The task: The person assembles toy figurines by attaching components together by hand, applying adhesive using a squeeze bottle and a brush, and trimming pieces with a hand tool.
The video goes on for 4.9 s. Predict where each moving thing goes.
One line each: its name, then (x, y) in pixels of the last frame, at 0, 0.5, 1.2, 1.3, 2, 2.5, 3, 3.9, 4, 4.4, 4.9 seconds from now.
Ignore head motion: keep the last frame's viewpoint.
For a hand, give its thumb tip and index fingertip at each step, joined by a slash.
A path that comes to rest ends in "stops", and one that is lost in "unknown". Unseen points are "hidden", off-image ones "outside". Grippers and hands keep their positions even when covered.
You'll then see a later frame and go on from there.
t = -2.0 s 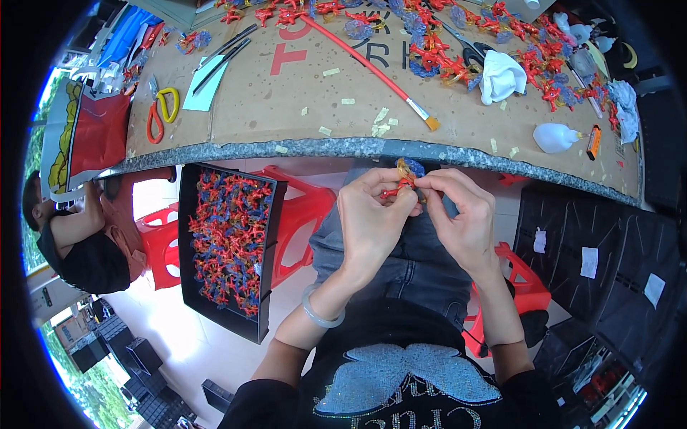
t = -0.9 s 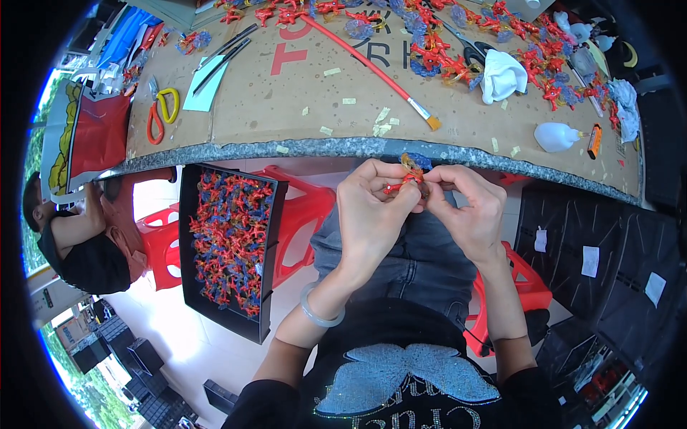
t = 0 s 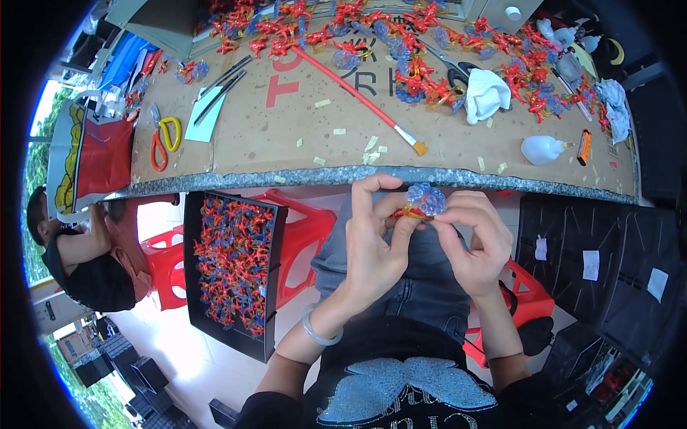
red toy figurine with gold ring and blue base: (419, 206) (426, 212) (432, 214) (433, 217) (431, 216) (418, 217) (423, 234) (415, 255) (415, 257) (415, 266) (417, 272)
left hand: (416, 214)/(395, 183) (419, 218)/(398, 188) (416, 223)/(402, 204) (415, 225)/(403, 206) (413, 229)/(407, 193) (414, 234)/(396, 190) (405, 235)/(403, 201) (407, 256)/(409, 234) (406, 255)/(409, 237) (410, 263)/(412, 246) (409, 269)/(416, 253)
right hand: (438, 227)/(447, 208) (433, 230)/(431, 188) (434, 227)/(429, 195) (433, 230)/(428, 197) (435, 231)/(427, 209) (437, 226)/(425, 217) (425, 239)/(418, 208) (424, 246)/(414, 227) (424, 248)/(412, 228) (418, 260)/(411, 235) (418, 269)/(413, 241)

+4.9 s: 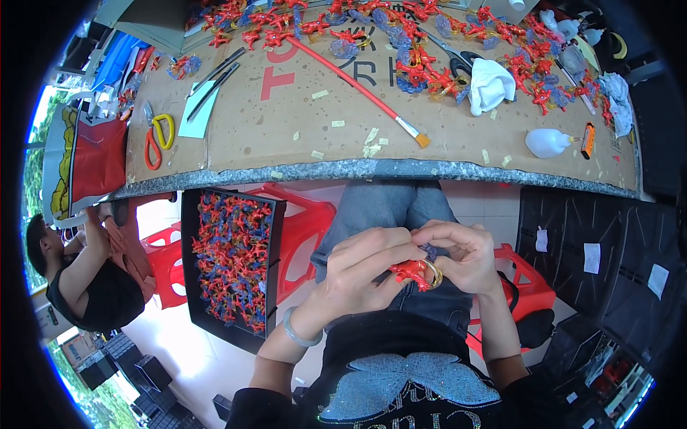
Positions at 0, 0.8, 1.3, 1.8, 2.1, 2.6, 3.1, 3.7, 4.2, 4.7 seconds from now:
red toy figurine with gold ring and blue base: (419, 270) (418, 276) (397, 265) (372, 267) (375, 269) (376, 270) (374, 275) (396, 265) (401, 246) (398, 239)
left hand: (410, 267)/(419, 251) (415, 275)/(421, 255) (406, 281)/(403, 250) (359, 280)/(379, 261) (359, 289)/(381, 264) (363, 290)/(384, 265) (380, 288)/(382, 261) (388, 261)/(398, 242) (389, 259)/(378, 208) (386, 243)/(392, 250)
right hand: (420, 267)/(414, 237) (419, 278)/(415, 242) (403, 292)/(411, 247) (366, 294)/(401, 260) (372, 297)/(405, 266) (373, 298)/(406, 266) (380, 294)/(402, 255) (407, 254)/(406, 228) (412, 247)/(420, 220) (423, 251)/(416, 231)

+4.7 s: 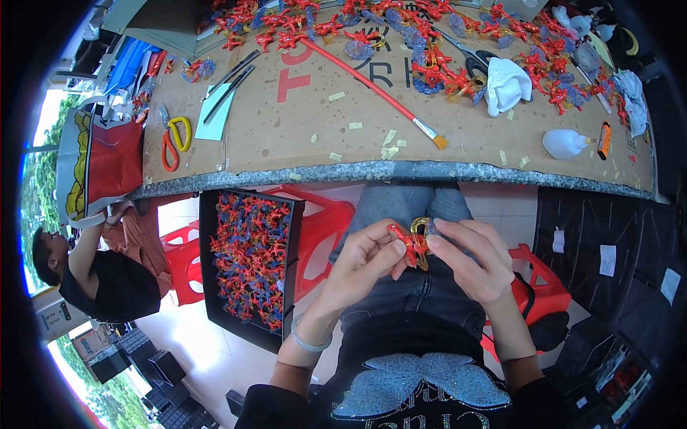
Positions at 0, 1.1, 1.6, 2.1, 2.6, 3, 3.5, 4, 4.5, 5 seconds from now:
red toy figurine with gold ring and blue base: (415, 241) (388, 235) (399, 247) (391, 244) (395, 251) (391, 241) (367, 208) (339, 208) hidden hidden
long red-handled paintbrush: (377, 90) (441, 94) (452, 124) (504, 175) (510, 172) (383, 89) (365, 88) stops
left hand: (404, 245)/(410, 253) (376, 225)/(366, 240) (392, 236)/(381, 249) (378, 233)/(371, 248) (388, 237)/(376, 253) (379, 235)/(365, 248) (357, 217)/(362, 210) (322, 219)/(321, 204) (230, 217)/(233, 223) outside
right hand: (440, 253)/(434, 235) (422, 160)/(421, 146) (413, 201)/(413, 185) (454, 207)/(459, 192) (432, 237)/(432, 220) (415, 152)/(411, 129) (439, 118)/(443, 86) (475, 166)/(478, 133) (484, 174)/(482, 153) (409, 237)/(398, 227)

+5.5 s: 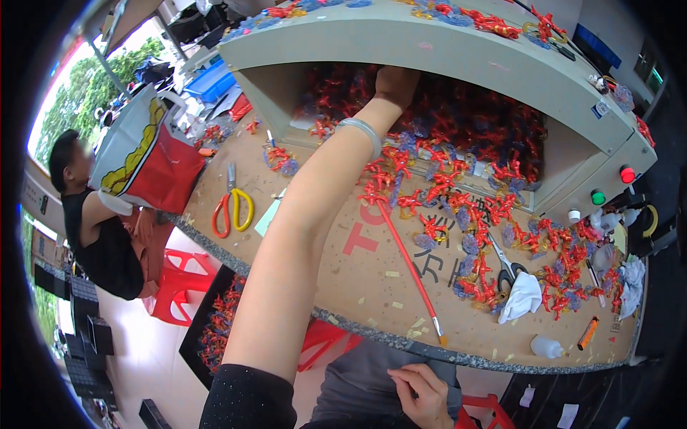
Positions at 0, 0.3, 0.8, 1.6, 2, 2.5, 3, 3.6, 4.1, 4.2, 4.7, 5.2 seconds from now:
red toy figurine with gold ring and blue base: hidden hidden (418, 371) (425, 385) (429, 384) (424, 379) (416, 402) (421, 376) (423, 380) (421, 379) (420, 380) (422, 386)
left hand: (411, 71)/(412, 60) (391, 73)/(387, 70) (409, 372)/(411, 369) (419, 391)/(430, 378) (423, 390)/(430, 377) (417, 388)/(415, 382) (406, 390)/(417, 375) (414, 382)/(408, 376) (423, 391)/(416, 369) (422, 390)/(413, 366) (419, 391)/(428, 364) (413, 389)/(424, 371)
right hand: (403, 380)/(399, 374) (402, 393)/(397, 387) (429, 385)/(438, 370) (446, 389)/(445, 380) (446, 391)/(445, 381) (431, 391)/(458, 369) (433, 396)/(439, 393) (434, 387)/(445, 381) (436, 383)/(441, 381) (435, 382)/(439, 381) (435, 381)/(437, 382) (434, 392)/(441, 391)

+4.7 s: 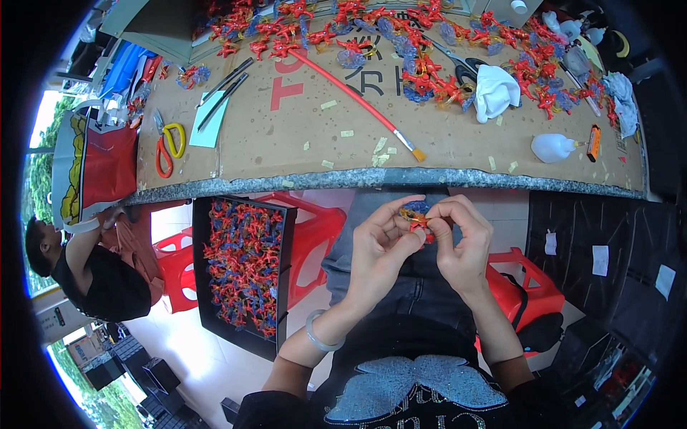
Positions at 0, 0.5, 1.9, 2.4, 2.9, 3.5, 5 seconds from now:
red toy figurine with gold ring and blue base: (418, 221) (420, 225) (411, 240) (420, 241) (419, 241) (415, 245) (414, 247)
left hand: (421, 236)/(419, 198) (413, 235)/(414, 202) (414, 248)/(408, 202) (423, 249)/(423, 209) (424, 254)/(421, 211) (425, 257)/(418, 218) (427, 259)/(418, 219)
right hand: (435, 218)/(438, 217) (439, 229)/(445, 224) (422, 241)/(429, 233) (427, 233)/(430, 234) (431, 235)/(434, 236) stops

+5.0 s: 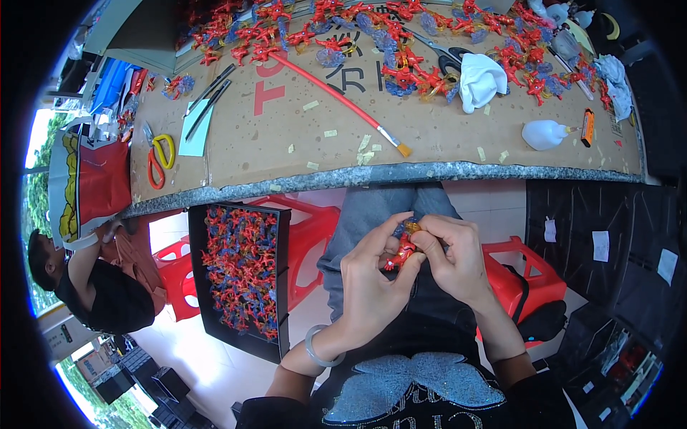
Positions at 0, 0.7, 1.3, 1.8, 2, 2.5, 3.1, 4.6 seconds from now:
red toy figurine with gold ring and blue base: (405, 245) (403, 244) (400, 237) (399, 236) (400, 236) (402, 235) (388, 221) (332, 207)
left hand: (419, 257)/(407, 216) (418, 254)/(407, 213) (410, 253)/(395, 206) (409, 251)/(399, 207) (409, 251)/(400, 207) (407, 249)/(398, 206) (397, 233)/(377, 193) (328, 216)/(318, 181)
right hand: (419, 235)/(424, 238) (422, 233)/(420, 232) (414, 236)/(415, 235) (413, 232)/(412, 234) (413, 232)/(413, 234) (416, 228)/(415, 230) (415, 240)/(413, 224) (391, 133)/(389, 124)

